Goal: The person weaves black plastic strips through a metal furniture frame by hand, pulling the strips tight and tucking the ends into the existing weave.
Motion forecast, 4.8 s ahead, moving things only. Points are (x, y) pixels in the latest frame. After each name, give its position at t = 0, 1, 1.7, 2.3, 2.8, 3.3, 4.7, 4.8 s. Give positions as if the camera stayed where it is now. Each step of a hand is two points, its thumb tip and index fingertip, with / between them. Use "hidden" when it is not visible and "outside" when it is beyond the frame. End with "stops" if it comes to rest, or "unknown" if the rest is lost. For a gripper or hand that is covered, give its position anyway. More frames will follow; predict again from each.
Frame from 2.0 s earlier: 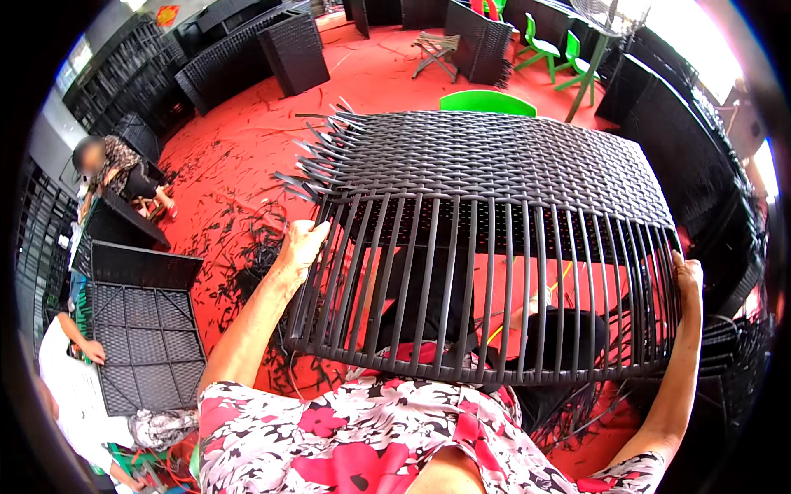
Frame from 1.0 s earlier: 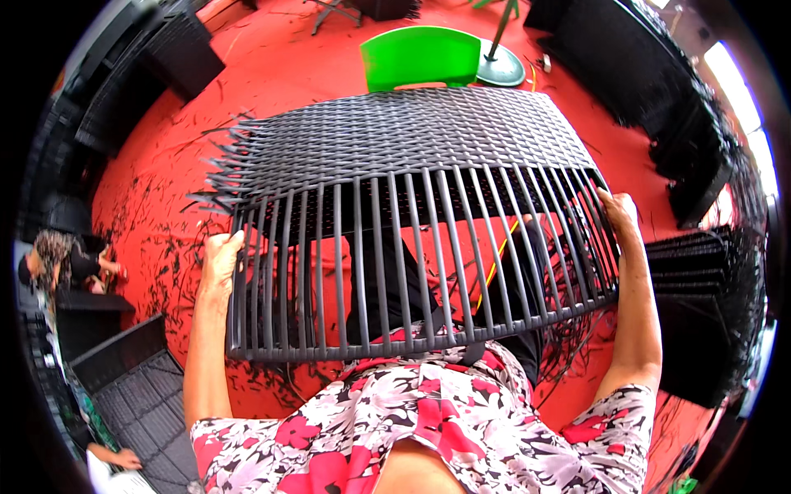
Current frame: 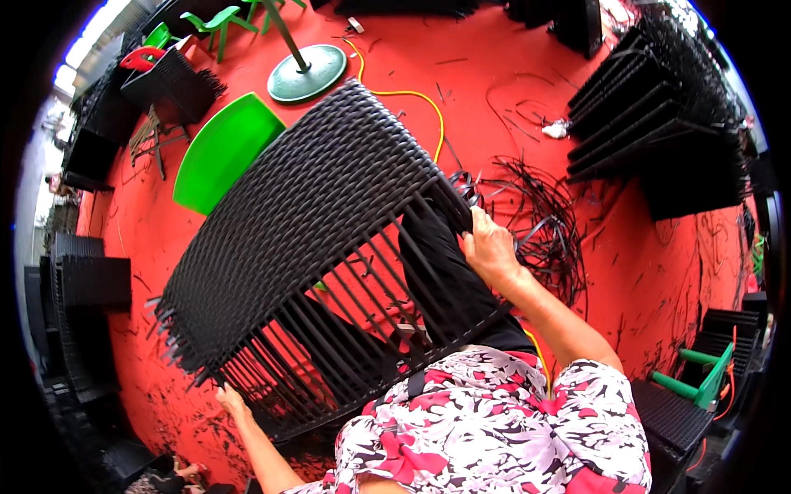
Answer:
partly woven black furniture frame: (340, 266) (371, 222) (290, 264) (293, 277) (283, 272) stops
bunch of long black plastic strips: (525, 222) (525, 222) (525, 222) (431, 257) (432, 258) (419, 230) stops
single black plastic strip: hidden hidden hidden hidden hidden (291, 119) (307, 291) (315, 295)
left hand: (223, 382)/(229, 385) (462, 194)/(448, 188) (290, 304)/(264, 282) (283, 314)/(256, 294) (279, 230)/(271, 199) (293, 106)/(315, 130) (277, 276)/(288, 262) (298, 280)/(308, 266)
right hand: (466, 233)/(475, 214) (487, 256)/(476, 215) (338, 392)/(328, 327) (363, 212)/(363, 208) (378, 203)/(367, 189) (380, 128)/(397, 122) (541, 266)/(523, 228) (531, 256)/(511, 221)

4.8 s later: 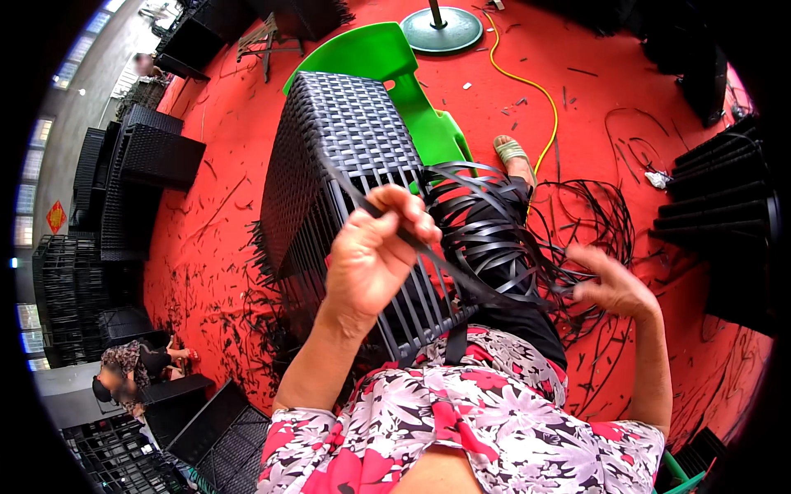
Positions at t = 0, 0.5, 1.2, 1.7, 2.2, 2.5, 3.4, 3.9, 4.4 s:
bunch of long black plastic strips: (501, 235) (501, 235) (501, 235) (501, 235) (501, 235) (501, 235) (501, 235) (478, 238) (480, 242)
single black plastic strip: (398, 230) (441, 262) (430, 246) (441, 142) (444, 171) (450, 177) hidden hidden hidden
left hand: (388, 210)/(402, 202) (492, 328)/(493, 342) (431, 241)/(434, 239) (399, 201)/(400, 189) (397, 202)/(394, 187) (397, 204)/(394, 187) (397, 206)/(397, 186) (399, 216)/(409, 200) (401, 188)/(409, 166)
right hand: (580, 287)/(576, 249) (442, 221)/(402, 254) (456, 257)/(458, 252) (456, 150)/(454, 153) (454, 181)/(458, 180) (457, 185)/(460, 183) (514, 145)/(528, 122) (435, 217)/(432, 167) (437, 213)/(436, 171)

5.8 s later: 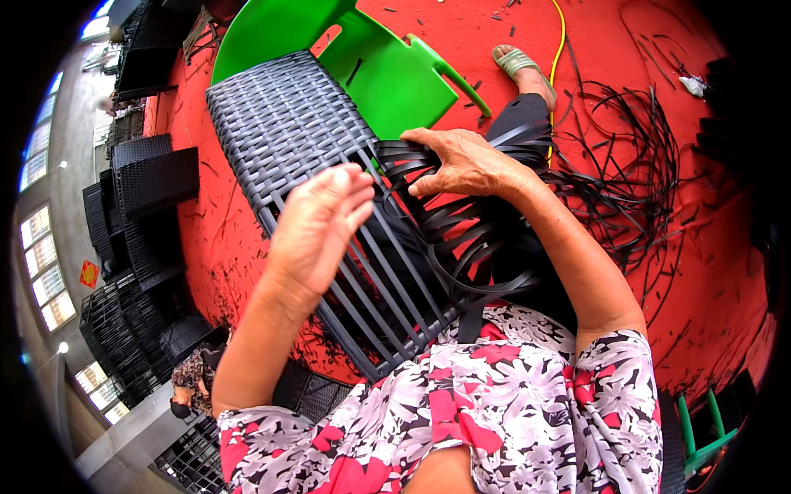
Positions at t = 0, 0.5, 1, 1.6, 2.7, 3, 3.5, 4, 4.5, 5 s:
partly woven black furniture frame: (321, 200) (313, 217) (287, 255) (313, 231) (315, 227) (316, 228) (316, 224) stops
bunch of long black plastic strips: (470, 220) (482, 203) (458, 243) (470, 241) (476, 237) (475, 226) (481, 217) (486, 212) (486, 204) (514, 166)
left hand: (343, 170)/(361, 165) (381, 241)/(359, 215) (328, 241)/(344, 228) (364, 212)/(372, 213) (372, 211)/(366, 202) (377, 196)/(369, 196) (385, 182)/(373, 192) (376, 181)/(372, 190) (374, 182)/(376, 187) (375, 185)/(371, 192)
right hand: (415, 190)/(411, 139) (389, 192)/(388, 162) (372, 242)/(372, 206) (409, 232)/(395, 189) (431, 203)/(432, 190) (432, 174)/(427, 160) (404, 217)/(402, 205) (411, 231)/(416, 219) (420, 212)/(411, 212) (691, 95)/(682, 87)

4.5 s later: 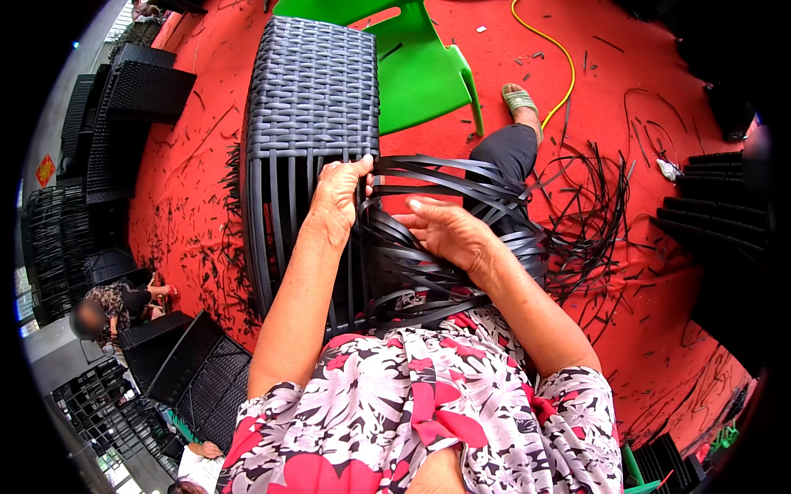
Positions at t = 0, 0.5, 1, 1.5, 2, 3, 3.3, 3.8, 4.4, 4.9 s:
bunch of long black plastic strips: (482, 210) (501, 190) (518, 206) (488, 212) (490, 197) (480, 228) (473, 222) (460, 234) (462, 244) (462, 249)
left hand: (373, 157)/(373, 163) (373, 160)/(366, 166) (376, 165)/(373, 171) (377, 165)/(376, 168) (377, 169)/(377, 167) (369, 173)/(360, 180) (373, 175)/(368, 176) (365, 182)/(356, 183) (360, 186)/(354, 188) (361, 207)/(359, 198)
right hand: (415, 198)/(401, 197) (683, 179)/(677, 171) (749, 221)/(749, 210) (379, 160)/(386, 162) (395, 186)/(403, 183) (416, 191)/(418, 192) (409, 139)/(400, 144) (380, 183)/(365, 179) (382, 182)/(377, 185) (381, 196)/(380, 200)

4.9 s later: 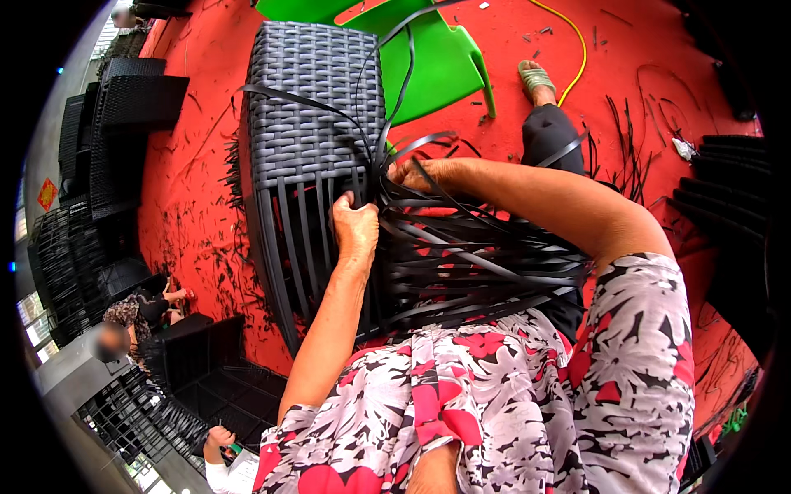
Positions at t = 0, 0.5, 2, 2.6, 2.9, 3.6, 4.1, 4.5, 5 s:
partly woven black furniture frame: (314, 185) (323, 207) (332, 193) (329, 197) (324, 187) (328, 183) (332, 187) (333, 184) (331, 199)
bunch of long black plastic strips: (476, 241) (448, 255) (512, 261) (491, 255) (476, 251) (483, 266) (485, 269) (485, 256) (466, 264)
left hand: (370, 204)/(368, 195) (377, 228)/(372, 228) (391, 209)/(398, 221) (383, 217)/(386, 221) (396, 203)/(400, 212) (402, 206)/(406, 205) (400, 199)/(402, 214) (400, 210)/(397, 221) (387, 220)/(385, 220)
right hand: (390, 192)/(390, 196) (390, 201)/(391, 221) unknown

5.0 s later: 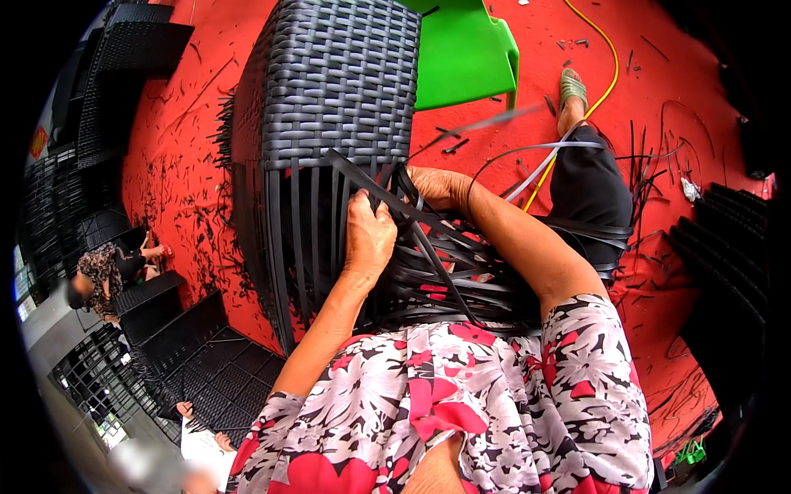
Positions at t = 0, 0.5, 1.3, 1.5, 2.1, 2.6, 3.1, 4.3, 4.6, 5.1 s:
bunch of long black plastic strips: (457, 253) (481, 252) (496, 250) (489, 260) (512, 240) (518, 240) (492, 265) (472, 257) stops
left hand: (383, 197)/(381, 196) (386, 203)/(379, 200) (400, 192)/(399, 197) (407, 187)/(409, 193) (398, 187)/(400, 195) (399, 189)/(401, 197) (404, 196)/(404, 202) (398, 199)/(400, 200) (398, 198)/(398, 195) (391, 206)/(394, 185)
right hand: (387, 194)/(383, 204) (583, 97)/(585, 103) (532, 154)/(528, 144) (434, 230)/(440, 207) (718, 176)/(715, 163) unknown

